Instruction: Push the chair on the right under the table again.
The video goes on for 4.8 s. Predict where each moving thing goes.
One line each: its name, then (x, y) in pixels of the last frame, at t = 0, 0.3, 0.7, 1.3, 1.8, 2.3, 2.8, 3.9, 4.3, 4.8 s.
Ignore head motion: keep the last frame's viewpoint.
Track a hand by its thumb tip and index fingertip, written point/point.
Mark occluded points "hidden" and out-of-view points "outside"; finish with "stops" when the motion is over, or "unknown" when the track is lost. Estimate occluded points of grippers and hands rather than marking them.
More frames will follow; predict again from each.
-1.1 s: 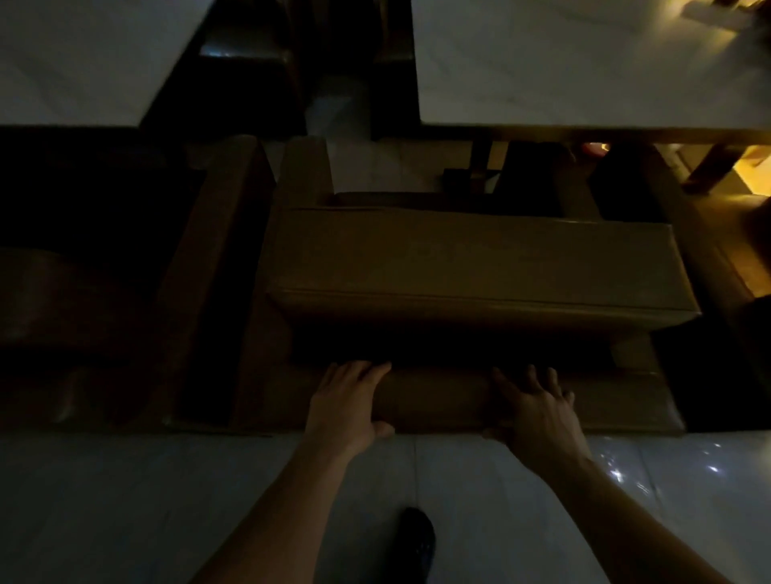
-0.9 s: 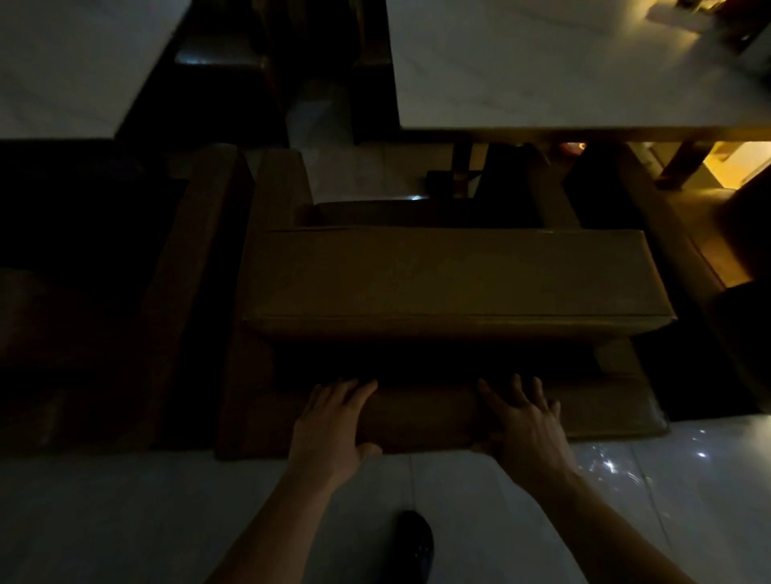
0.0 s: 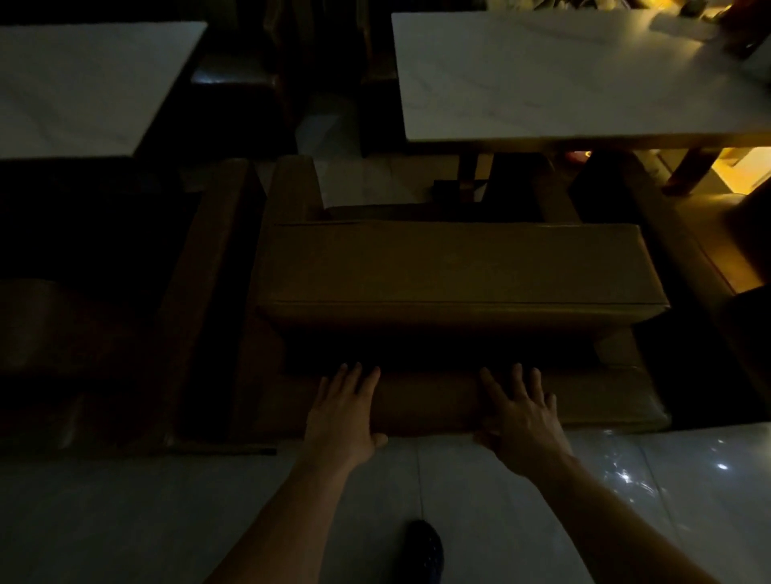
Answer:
brown leather armchair: (455, 289) (563, 297) stops
brown leather armchair: (723, 265) (723, 265) (723, 265) (723, 265) (723, 265) (723, 265) outside outside outside outside
left hand: (388, 431)/(375, 360) (405, 459)/(383, 384) (572, 478)/(530, 367) outside outside outside outside outside outside outside
right hand: (470, 427)/(488, 361) (491, 454)/(512, 383) (667, 488)/(680, 384) outside outside outside outside outside outside outside

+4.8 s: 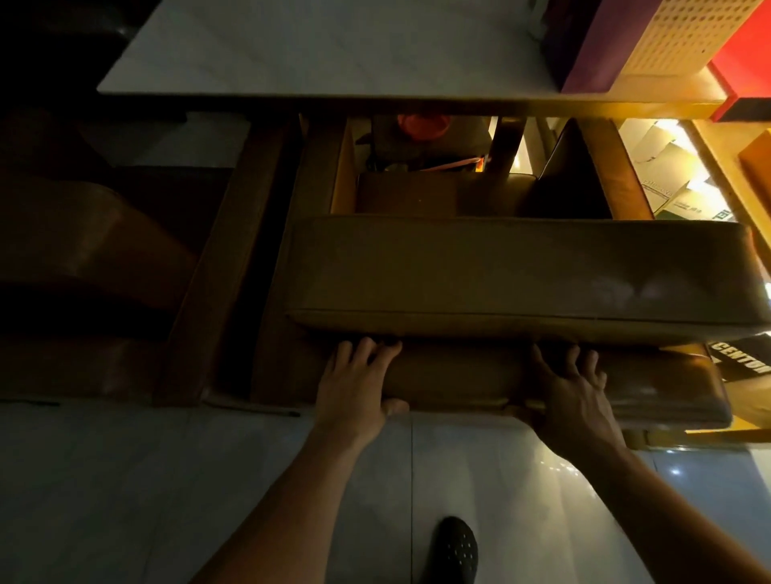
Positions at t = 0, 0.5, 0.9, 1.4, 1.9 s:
brown leather armchair: (500, 277) (500, 278) (496, 286) (493, 290) (489, 290)
left hand: (411, 395)/(396, 336) (410, 402)/(395, 342) (402, 413)/(389, 352) (401, 408)/(391, 349) (411, 418)/(393, 348)
right hand: (505, 406)/(536, 343) (503, 410)/(539, 349) (499, 427)/(533, 364) (498, 416)/(532, 350) (509, 431)/(534, 356)

